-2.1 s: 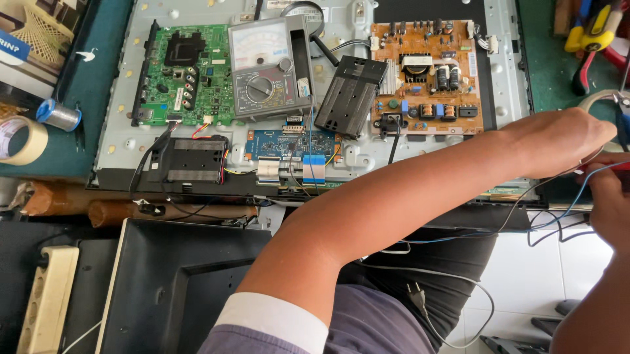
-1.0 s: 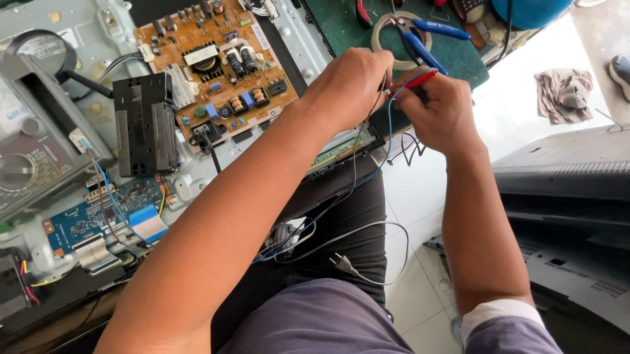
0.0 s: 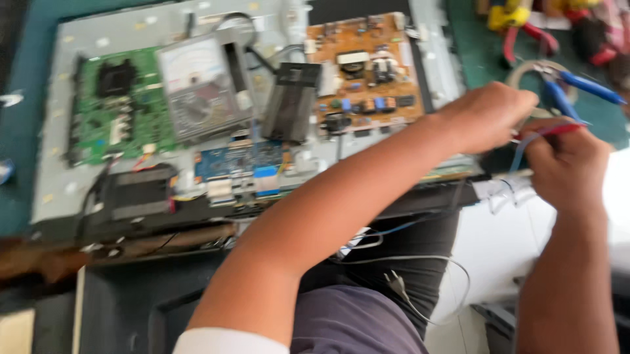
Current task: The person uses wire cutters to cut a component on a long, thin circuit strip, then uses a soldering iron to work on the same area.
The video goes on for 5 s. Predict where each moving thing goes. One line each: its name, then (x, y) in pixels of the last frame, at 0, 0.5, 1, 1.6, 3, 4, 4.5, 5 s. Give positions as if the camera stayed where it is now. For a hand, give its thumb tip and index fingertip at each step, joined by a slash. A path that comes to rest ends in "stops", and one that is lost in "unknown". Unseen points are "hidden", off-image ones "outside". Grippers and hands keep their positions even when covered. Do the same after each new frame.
red multimeter probe: (555, 130) (545, 145) (534, 148) (531, 149) (531, 146) (536, 151) stops
left hand: (509, 129)/(519, 121) (500, 125)/(499, 115) (496, 123)/(500, 118) (499, 130)/(499, 117) (496, 127)/(498, 118) (496, 128)/(494, 119) (498, 119)/(491, 112) (503, 124)/(494, 114)
right hand: (534, 140)/(525, 135) (526, 148)/(523, 142) (516, 145)/(514, 149) (513, 150)/(509, 144) (511, 147)/(505, 142) (520, 150)/(515, 146) (512, 147)/(508, 145) (513, 149)/(509, 143)

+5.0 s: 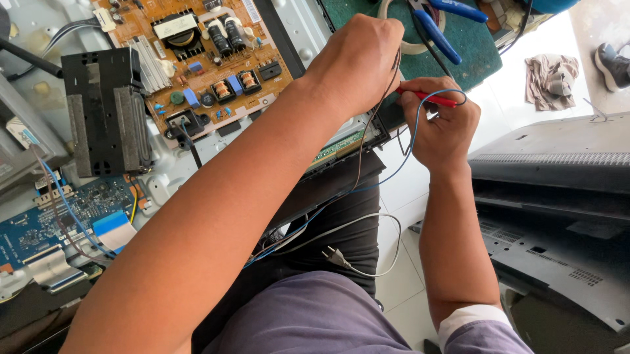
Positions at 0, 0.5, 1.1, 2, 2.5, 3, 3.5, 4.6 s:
red multimeter probe: (429, 97) (430, 96) (430, 94) (431, 93) (429, 95) (423, 92) (424, 88) (451, 294)
black multimeter probe: (397, 60) (397, 60) (397, 58) (396, 57) (397, 59) hidden hidden outside
left hand: (398, 71)/(387, 61) (394, 68)/(389, 59) (396, 72)/(389, 59) (393, 69)/(386, 56) (395, 70)/(388, 58) (392, 73)/(384, 57) (399, 51)/(392, 63) outside
right hand: (412, 99)/(406, 92) (413, 98)/(408, 91) (413, 95)/(408, 90) (414, 97)/(408, 91) (411, 96)/(406, 91) (405, 96)/(401, 92) (417, 93)/(407, 94) (455, 307)/(444, 290)

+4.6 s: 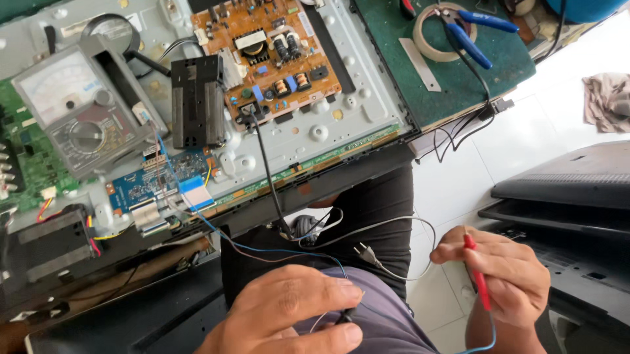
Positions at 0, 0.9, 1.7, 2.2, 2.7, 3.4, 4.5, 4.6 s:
red multimeter probe: (476, 269) (307, 265) hidden hidden (359, 228) hidden (310, 254) (311, 252)
black multimeter probe: (345, 315) (292, 300) (279, 291) (271, 285) (273, 289) (269, 268) stops
left hand: outside/(354, 335) (305, 317)/(294, 303) (285, 285)/(283, 281) (262, 288)/(264, 289) (266, 295)/(268, 294) (270, 299)/(265, 275) (270, 287)/(269, 278) (269, 288)/(269, 278)
right hand: (481, 284)/(469, 264) (302, 309)/(300, 287) (325, 278)/(314, 257) (352, 253)/(346, 243) (359, 262)/(356, 245) (319, 289)/(307, 265) (301, 287)/(298, 279) (301, 288)/(300, 279)

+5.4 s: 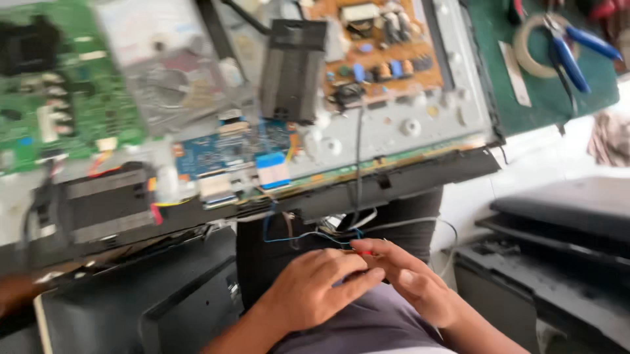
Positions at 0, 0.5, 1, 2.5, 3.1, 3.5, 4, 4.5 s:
red multimeter probe: (365, 254) (489, 263) (546, 223) (491, 178) stops
black multimeter probe: (359, 276) (381, 285) (447, 189) (448, 171) (450, 169) stops
left hand: (363, 296)/(381, 283) (385, 285)/(386, 279) (465, 187)/(471, 172) (459, 164)/(461, 152) (462, 164)/(463, 152) stops
right hand: (401, 287)/(359, 254) (493, 276)/(483, 253) (561, 228)/(568, 212) (472, 166)/(476, 166) stops

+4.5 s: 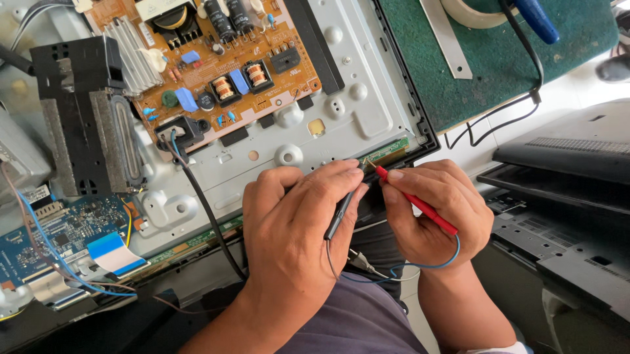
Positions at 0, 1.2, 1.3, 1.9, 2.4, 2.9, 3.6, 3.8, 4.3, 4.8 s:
red multimeter probe: (415, 200) (424, 181) (421, 182) (418, 198) (417, 197) (417, 195) (428, 180) (422, 182) (423, 202) (418, 203)
black multimeter probe: (342, 206) (348, 197) (347, 198) (340, 213) (340, 210) (341, 209) (353, 194) (347, 200) (342, 211) (335, 216)
left hand: (364, 196)/(360, 180) (359, 190)/(353, 188) (358, 190)/(350, 190) (361, 201)/(357, 187) (363, 198)/(360, 183) (364, 197)/(361, 181) (365, 191)/(360, 186) (365, 197)/(356, 193) (365, 202)/(361, 188) (357, 205)/(357, 193)
right hand: (390, 185)/(396, 185) (408, 165)/(406, 170) (406, 165)/(403, 172) (396, 184)/(400, 186) (397, 185)/(398, 186) (395, 183)/(399, 183) (409, 167)/(407, 168) (405, 168)/(408, 171) (400, 193)/(405, 189) (394, 194)/(398, 189)

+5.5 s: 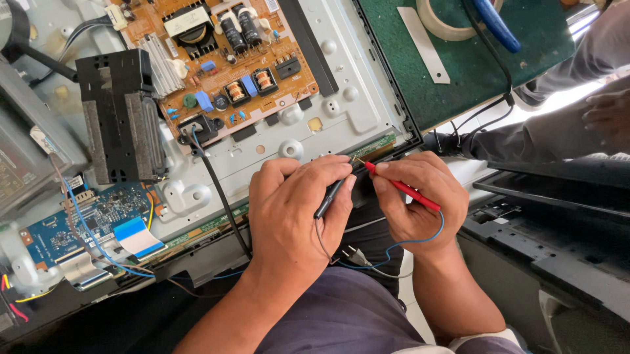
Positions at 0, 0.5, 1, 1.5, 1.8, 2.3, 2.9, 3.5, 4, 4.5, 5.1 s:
red multimeter probe: (402, 186) (399, 186) (410, 179) (405, 188) (404, 188) (405, 188) (414, 178) (412, 184) (408, 181) (408, 181) (414, 175)
right hand: (379, 179)/(383, 176) (375, 173)/(377, 174) (391, 166)/(394, 165) (385, 180)/(388, 178) (383, 179)/(385, 177) (383, 177)/(385, 177) (394, 167)/(400, 166) (392, 176)/(395, 173) (387, 174)/(390, 172) (387, 173)/(388, 170) (396, 165)/(400, 164)

